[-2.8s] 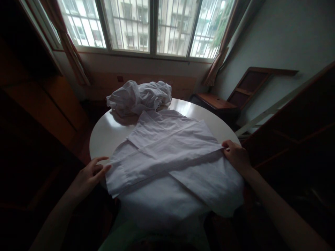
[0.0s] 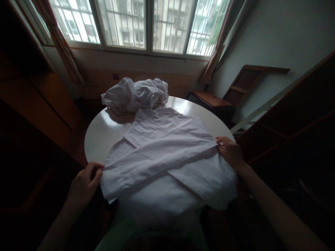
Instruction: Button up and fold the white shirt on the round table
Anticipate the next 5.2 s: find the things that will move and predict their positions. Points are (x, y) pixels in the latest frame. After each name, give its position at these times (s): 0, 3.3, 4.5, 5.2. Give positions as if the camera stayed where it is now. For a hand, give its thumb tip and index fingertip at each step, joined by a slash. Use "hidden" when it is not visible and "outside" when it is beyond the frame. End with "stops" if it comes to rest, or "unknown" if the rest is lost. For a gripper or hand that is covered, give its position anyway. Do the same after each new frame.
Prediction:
left hand: (102, 169)/(103, 170) (107, 165)/(113, 157) (113, 164)/(108, 163) (118, 159)/(121, 152)
right hand: (219, 145)/(216, 143) (198, 121)/(201, 124) (203, 132)/(203, 133) (198, 124)/(197, 118)

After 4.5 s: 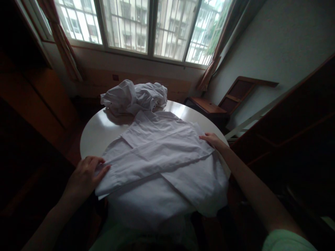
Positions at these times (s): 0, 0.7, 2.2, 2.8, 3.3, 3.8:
white long-sleeved shirt: (163, 162) (163, 161) (158, 155) (158, 155) (157, 156) (155, 155)
left hand: (109, 165)/(104, 164) (115, 160)/(118, 153) (144, 116)/(142, 115) (140, 115)/(139, 115) (138, 115)/(136, 114) (136, 113)/(134, 114)
right hand: (199, 137)/(199, 138) (194, 129)/(193, 123) (229, 156)/(233, 159) (229, 154)/(231, 157) (227, 152)/(229, 157) (228, 150)/(230, 155)

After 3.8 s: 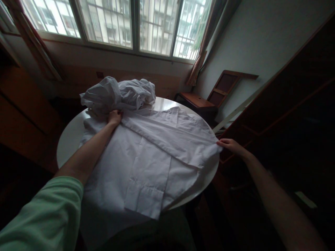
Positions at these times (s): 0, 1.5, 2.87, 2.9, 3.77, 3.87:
left hand: (122, 113)/(120, 113) (119, 115)/(116, 115) (118, 115)/(116, 114) (118, 115)/(116, 114) (87, 121)/(84, 121) (88, 121)/(85, 120)
right hand: (215, 143)/(218, 148) (215, 141)/(216, 144) (196, 169)/(194, 161) (196, 171)/(194, 162) (193, 166)/(195, 169) (193, 165)/(195, 169)

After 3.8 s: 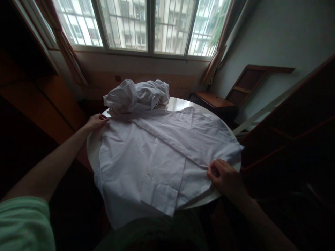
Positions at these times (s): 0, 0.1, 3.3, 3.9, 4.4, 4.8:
left hand: (109, 120)/(106, 120) (110, 120)/(107, 119) (112, 131)/(109, 130) (129, 116)/(129, 115) (130, 117)/(128, 116) (145, 135)/(146, 135)
right hand: (210, 168)/(212, 172) (210, 168)/(212, 172) (223, 136)/(228, 138) unknown

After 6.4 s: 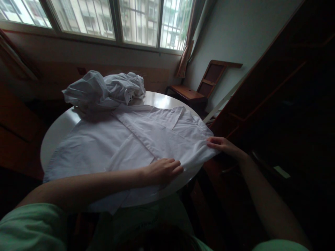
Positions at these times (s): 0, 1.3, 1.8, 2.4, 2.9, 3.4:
right hand: (206, 145)/(210, 148) (195, 151)/(198, 156) (201, 150)/(201, 157) (198, 151)/(200, 157) (189, 172)/(187, 170) (183, 171)/(186, 172)

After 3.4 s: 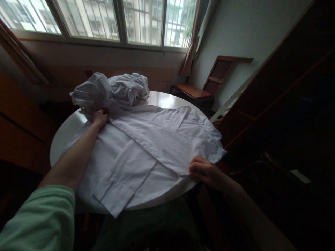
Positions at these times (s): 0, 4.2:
right hand: (189, 173)/(191, 175) (217, 150)/(221, 149)

